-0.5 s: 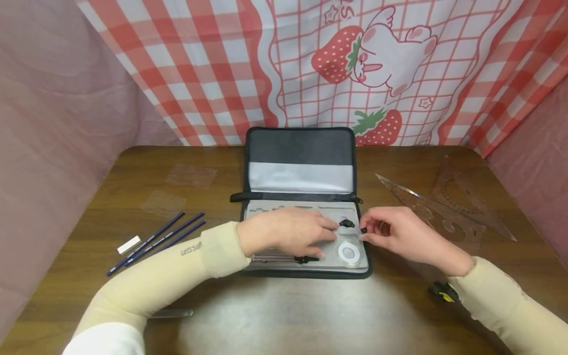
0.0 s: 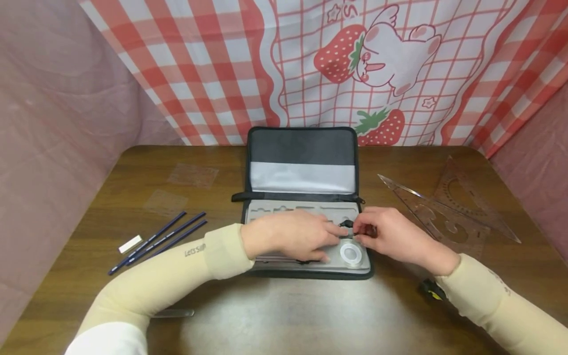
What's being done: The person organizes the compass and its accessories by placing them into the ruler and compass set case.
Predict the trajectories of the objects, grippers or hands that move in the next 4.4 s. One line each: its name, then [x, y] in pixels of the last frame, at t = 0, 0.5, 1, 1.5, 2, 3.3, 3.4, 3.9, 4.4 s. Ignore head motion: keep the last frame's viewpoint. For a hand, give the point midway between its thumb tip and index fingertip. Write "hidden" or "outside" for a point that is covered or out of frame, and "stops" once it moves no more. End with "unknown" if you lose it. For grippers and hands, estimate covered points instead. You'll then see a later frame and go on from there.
blue pencil: [148, 243] [148, 243] [148, 243] [148, 243] hidden [152, 229] [154, 225] [215, 201] [300, 215]
left hand: [339, 250] [343, 253] [342, 253] [324, 240] [242, 210] [182, 215] [184, 212] [232, 199] [304, 212]
right hand: [358, 238] [363, 233] [365, 234] [364, 234] [364, 239] [363, 238] [363, 238] [363, 237] [339, 221]

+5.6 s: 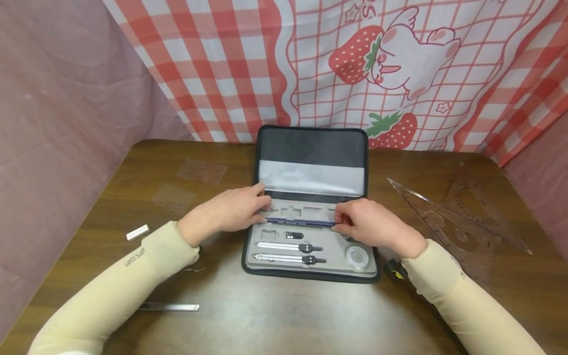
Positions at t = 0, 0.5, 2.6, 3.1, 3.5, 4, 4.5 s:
blue pencil: hidden hidden hidden [268, 208] [301, 221] [321, 223] [305, 223]

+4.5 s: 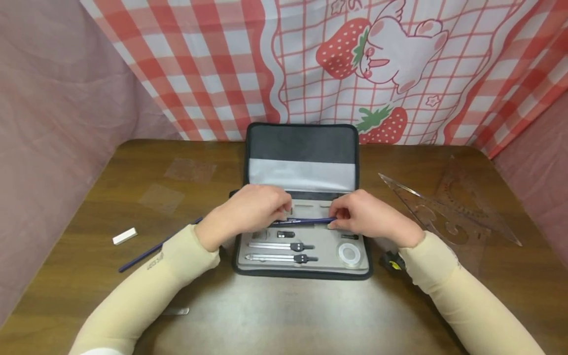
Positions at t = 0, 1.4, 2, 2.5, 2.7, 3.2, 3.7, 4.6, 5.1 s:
blue pencil: [156, 248] [156, 248] [156, 248] [156, 248] [158, 247] [161, 245] [184, 220] [309, 223] [314, 224]
left hand: [292, 216] [267, 217] [267, 216] [268, 216] [257, 210] [196, 226] [206, 218] [305, 224] [314, 224]

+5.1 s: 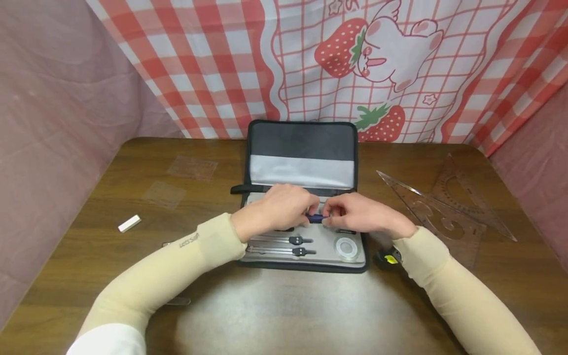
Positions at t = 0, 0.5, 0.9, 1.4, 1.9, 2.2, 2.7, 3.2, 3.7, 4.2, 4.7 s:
blue pencil: [312, 218] [290, 220] stops
left hand: [313, 219] [283, 209] [271, 212] stops

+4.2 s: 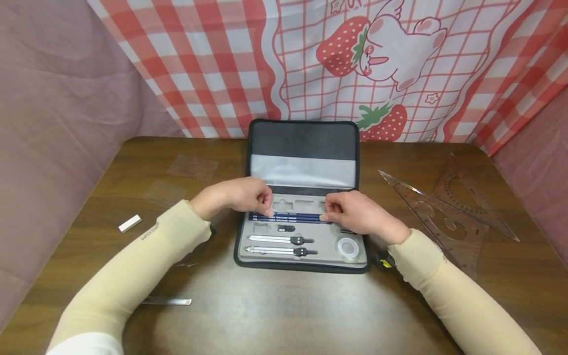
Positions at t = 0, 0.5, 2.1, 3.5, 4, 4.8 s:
small metal compass tip: [187, 264] [187, 264] [192, 263] hidden [259, 203] [265, 204]
left hand: [273, 212] [272, 215] [193, 265] [217, 235] [264, 206] [267, 206]

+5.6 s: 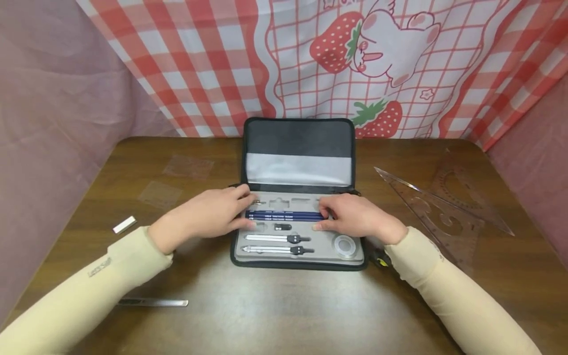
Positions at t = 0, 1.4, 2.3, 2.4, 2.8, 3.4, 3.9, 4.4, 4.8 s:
black pencil sharpener: hidden [167, 249] [250, 224] [255, 225] stops
silver utility knife: [151, 302] [151, 302] [151, 302] [151, 302] [151, 302] [151, 302] [151, 302] [168, 299] [177, 291]
left hand: [260, 212] [174, 252] [259, 227] [264, 227] [267, 228] [255, 232] [190, 282] [172, 302] [181, 292]

